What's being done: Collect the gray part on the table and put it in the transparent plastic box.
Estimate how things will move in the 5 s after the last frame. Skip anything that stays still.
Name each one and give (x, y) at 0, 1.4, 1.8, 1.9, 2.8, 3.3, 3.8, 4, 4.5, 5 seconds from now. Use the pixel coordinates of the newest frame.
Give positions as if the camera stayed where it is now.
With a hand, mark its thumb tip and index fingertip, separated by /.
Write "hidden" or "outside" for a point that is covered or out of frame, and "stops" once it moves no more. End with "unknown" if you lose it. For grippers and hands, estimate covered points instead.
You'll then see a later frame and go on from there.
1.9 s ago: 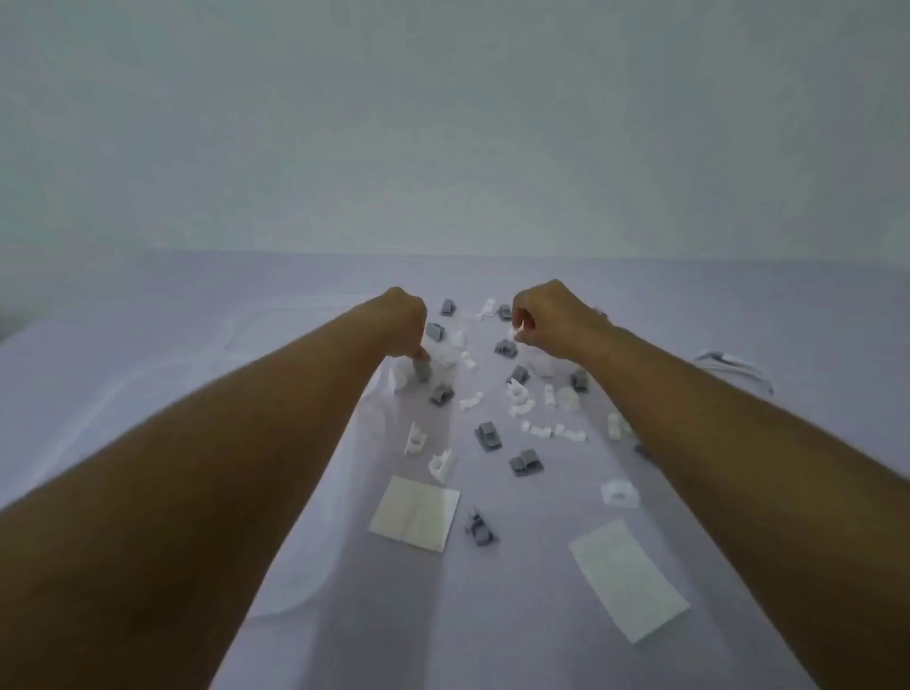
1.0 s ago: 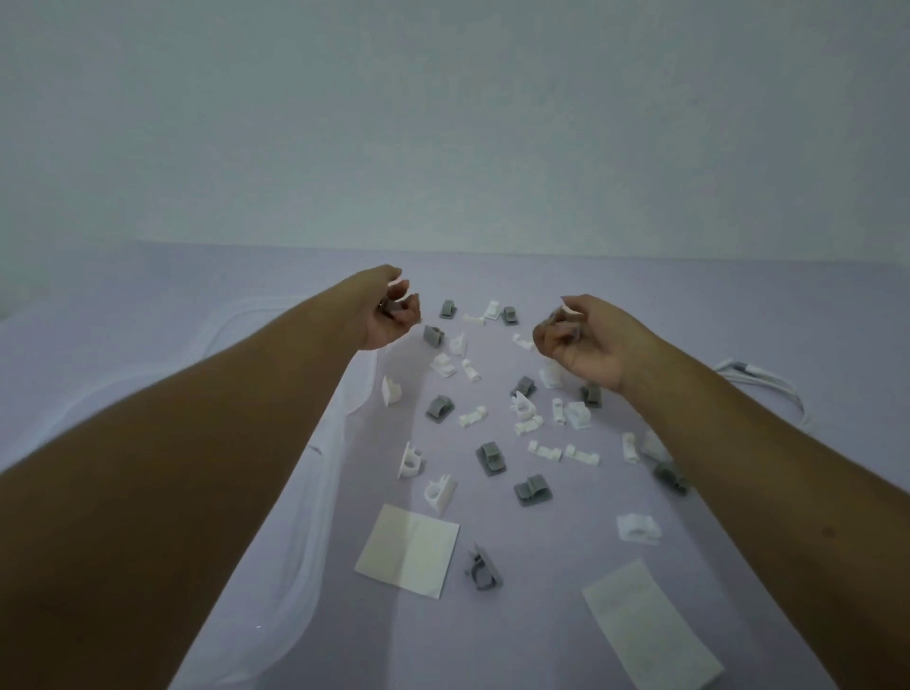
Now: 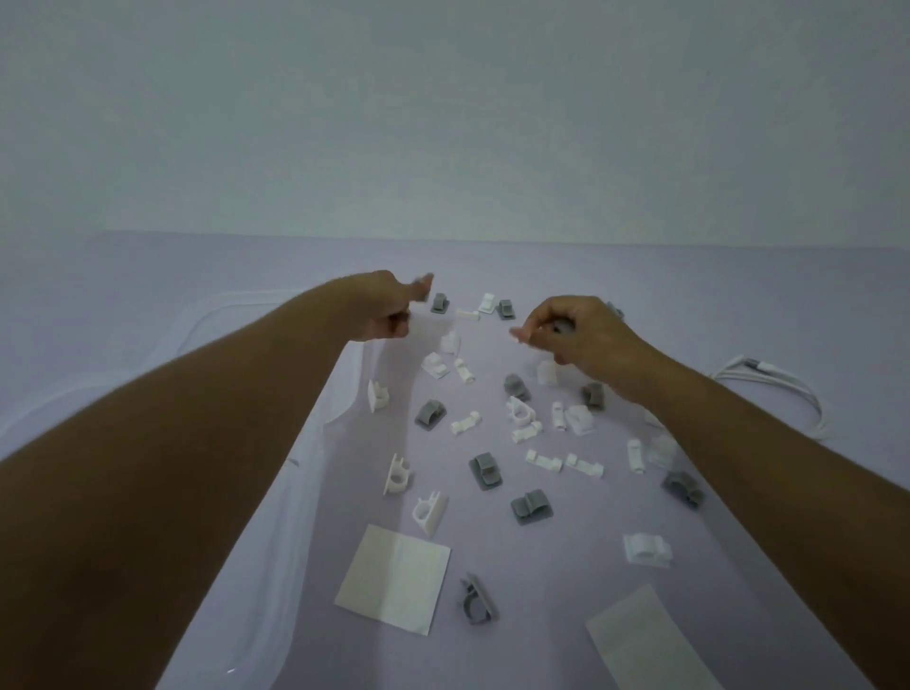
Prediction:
gray cable clip: (506, 309) hidden (573, 253) (594, 256) hidden hidden hidden hidden hidden hidden
gray cable clip: (439, 303) (439, 303) (439, 303) (439, 303) (430, 269) (424, 244) hidden hidden hidden hidden
gray cable clip: (555, 307) (555, 307) (555, 307) (555, 307) (563, 285) (568, 271) hidden hidden hidden hidden
gray cable clip: (429, 414) (429, 414) (429, 414) (429, 414) (429, 414) (429, 414) (429, 414) (429, 416) (403, 315) (135, 528)
gray cable clip: (593, 396) (593, 396) (593, 396) (593, 396) (593, 396) (593, 396) (593, 396) (593, 395) (572, 345) (203, 494)
left hand: (429, 275)/(424, 302) (414, 303)/(392, 298) (412, 233)/(411, 238) (404, 227)/(416, 227) (453, 285)/(432, 284) (431, 262)/(437, 260) (464, 354)/(422, 369) (459, 398)/(413, 387) (414, 286)/(411, 329) (140, 525)/(137, 566)
right hand: (517, 330)/(527, 335) (495, 293)/(516, 291) (567, 252)/(559, 259) (587, 239)/(571, 246) (536, 303)/(557, 293) (575, 240)/(562, 272) (595, 324)/(605, 346) (591, 371)/(614, 374) (568, 329)/(569, 361) (179, 505)/(227, 497)

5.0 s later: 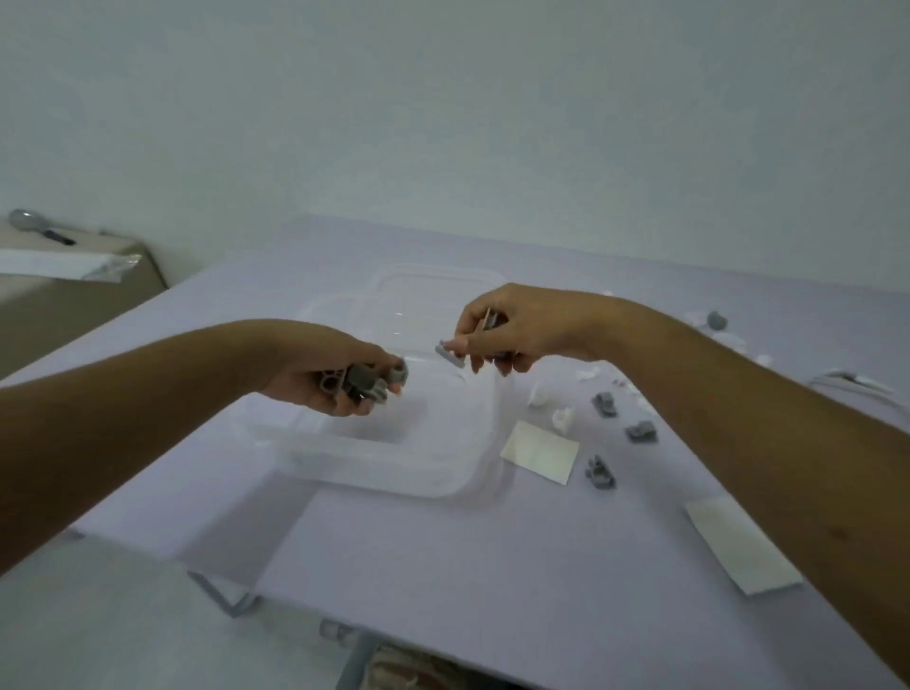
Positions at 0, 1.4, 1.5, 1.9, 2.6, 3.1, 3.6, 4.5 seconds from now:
gray cable clip: (600, 472) (600, 472) hidden hidden hidden hidden (644, 381) hidden
gray cable clip: (606, 404) (606, 404) (606, 404) hidden hidden hidden (662, 359) hidden
gray cable clip: (773, 443) (773, 443) (773, 443) (773, 443) (773, 443) (773, 443) (759, 430) (859, 418)
left hand: (402, 372)/(401, 393) (643, 458)/(610, 419) (643, 471)/(610, 424) (667, 424)/(641, 425) (661, 384)/(617, 366) (672, 366)/(623, 388) (645, 347)/(678, 367) (731, 279)/(714, 305)
right hand: (451, 349)/(467, 357) (635, 424)/(653, 411) (635, 435)/(652, 414) (657, 405)/(673, 414) (813, 389)/(833, 420) (796, 411)/(824, 435) (748, 413)/(771, 423) (811, 397)/(839, 424)

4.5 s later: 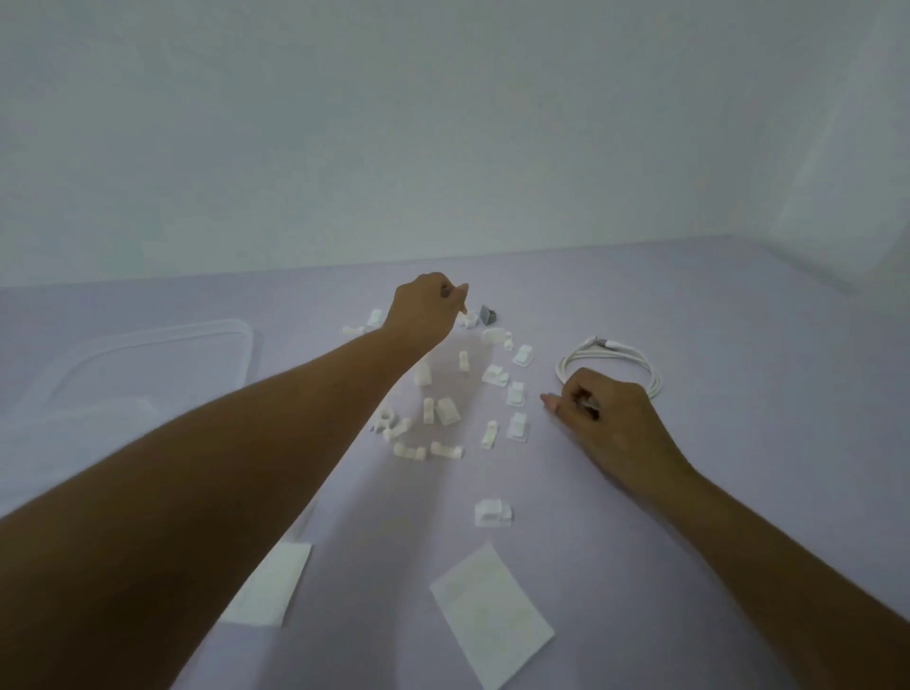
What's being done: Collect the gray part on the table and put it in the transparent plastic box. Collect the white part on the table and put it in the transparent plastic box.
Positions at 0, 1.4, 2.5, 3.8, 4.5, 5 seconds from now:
gray cable clip: (586, 405) (233, 442) hidden hidden hidden hidden
gray cable clip: (488, 314) (94, 341) hidden hidden hidden hidden
left hand: (461, 280)/(457, 309) (135, 299)/(165, 312) outside (287, 496)/(254, 488) (274, 369)/(245, 371) (271, 432)/(267, 399)
right hand: (547, 393)/(574, 414) (324, 365)/(302, 369) outside (266, 537)/(307, 496) (373, 372)/(392, 380) (358, 420)/(375, 408)

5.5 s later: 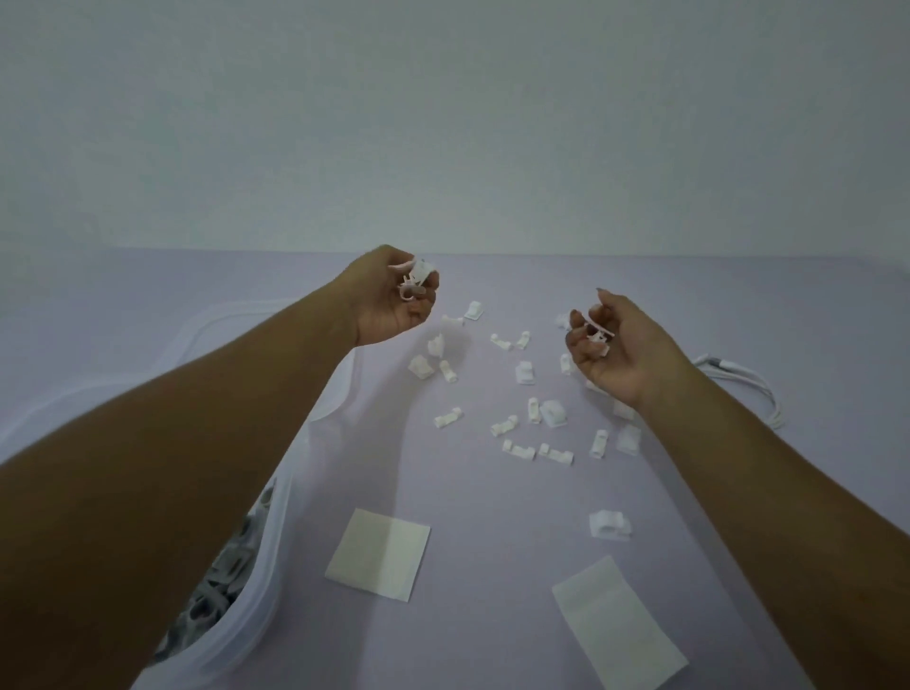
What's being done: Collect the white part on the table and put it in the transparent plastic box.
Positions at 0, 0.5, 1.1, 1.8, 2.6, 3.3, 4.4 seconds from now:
white cable clip: (568, 324) (568, 321) (592, 295) (639, 314) hidden hidden hidden
white cable clip: (435, 346) (435, 346) (442, 344) (465, 279) hidden hidden hidden
white cable clip: (473, 310) (473, 310) (473, 310) (473, 310) (481, 293) (489, 273) hidden
white cable clip: (629, 367) (629, 367) (629, 367) (629, 367) (629, 367) (629, 367) (635, 339)
white cable clip: (598, 344) (598, 344) (598, 344) (598, 344) (592, 342) (696, 309) hidden
white cable clip: (525, 373) (525, 373) (525, 373) (525, 373) (525, 373) (525, 373) (507, 314)
left hand: (419, 268)/(423, 272) (459, 303)/(426, 326) (454, 330)/(427, 340) (472, 263)/(469, 279) (492, 302)/(472, 291) (502, 253)/(508, 258) (513, 270)/(507, 308)
right hand: (591, 293)/(594, 313) (560, 305)/(584, 307) (565, 284)/(579, 298) (607, 313)/(608, 317) (585, 345)/(600, 334) (687, 276)/(672, 289) (619, 286)/(623, 327)

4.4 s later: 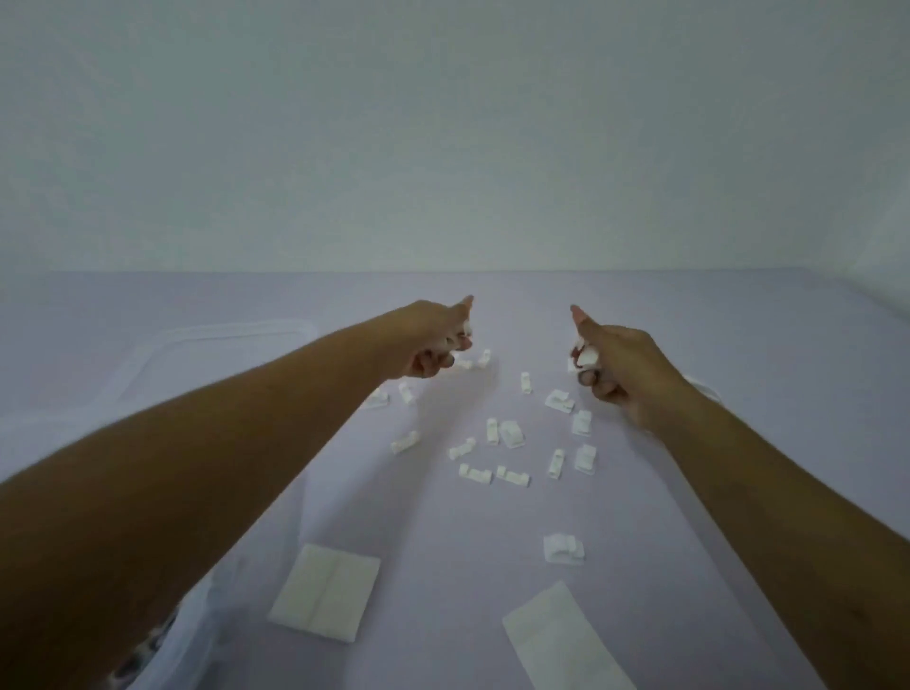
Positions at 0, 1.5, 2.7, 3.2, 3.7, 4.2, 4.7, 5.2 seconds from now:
white cable clip: (563, 549) (563, 549) (563, 549) (563, 549) (549, 522) (537, 498) hidden hidden
white cable clip: (584, 458) (584, 458) (584, 458) (584, 458) (585, 457) (586, 457) (621, 425) (623, 407)
white cable clip: (580, 423) (580, 423) (580, 423) (580, 423) (580, 423) (580, 423) (580, 423) (598, 399)
left hand: (466, 291)/(460, 329) outside (49, 474)/(103, 425) (449, 446)/(449, 429) (600, 561)/(571, 512) (579, 490)/(559, 487) (489, 372)/(493, 404) (528, 403)/(499, 395)
right hand: (570, 305)/(575, 345) outside/(15, 597) (187, 471)/(188, 453) (598, 394)/(593, 387) (576, 459)/(593, 443) (568, 452)/(590, 446) (606, 383)/(608, 399) (573, 395)/(594, 402)

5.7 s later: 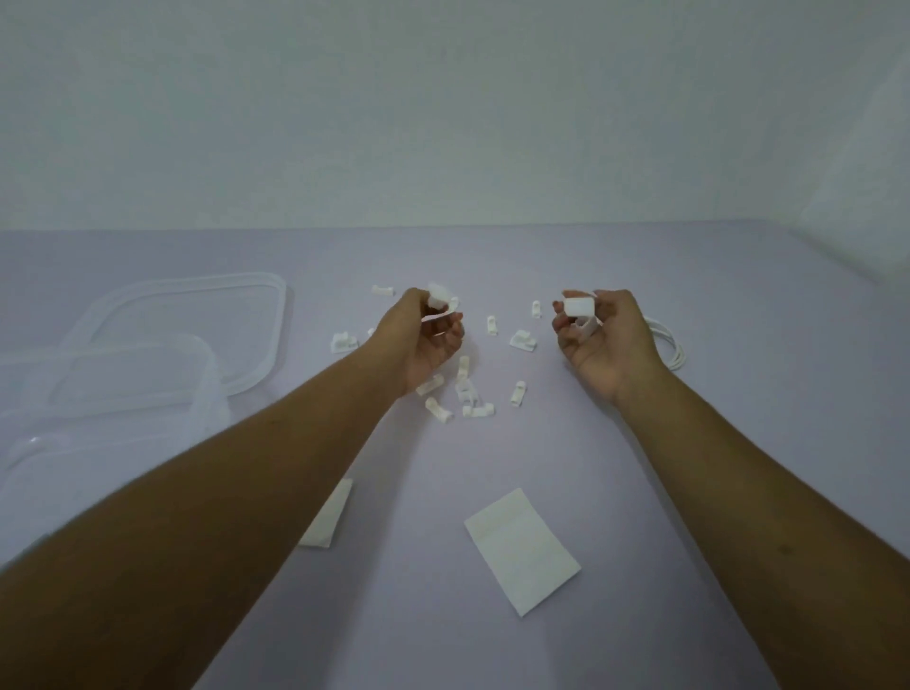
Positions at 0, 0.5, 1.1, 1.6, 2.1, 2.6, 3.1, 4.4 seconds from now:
white cable clip: (579, 306) (568, 313) (554, 321) hidden hidden hidden hidden hidden
white cable clip: (522, 340) (520, 340) (551, 289) (538, 311) (520, 325) (231, 322) outside hidden
white cable clip: (466, 390) (437, 348) (397, 292) hidden hidden hidden hidden hidden
white cable clip: (343, 341) (343, 341) hidden hidden hidden outside outside hidden
left hand: (441, 311)/(448, 316) (497, 344)/(450, 363) (400, 292)/(407, 300) (358, 313)/(325, 302) (351, 288)/(358, 300) outside/(9, 354) outside (448, 384)/(411, 379)
right hand: (584, 298)/(568, 302) (511, 326)/(539, 327) (547, 281)/(537, 296) (531, 287)/(517, 297) (507, 296)/(485, 304) (205, 280)/(184, 308) outside (516, 383)/(521, 376)

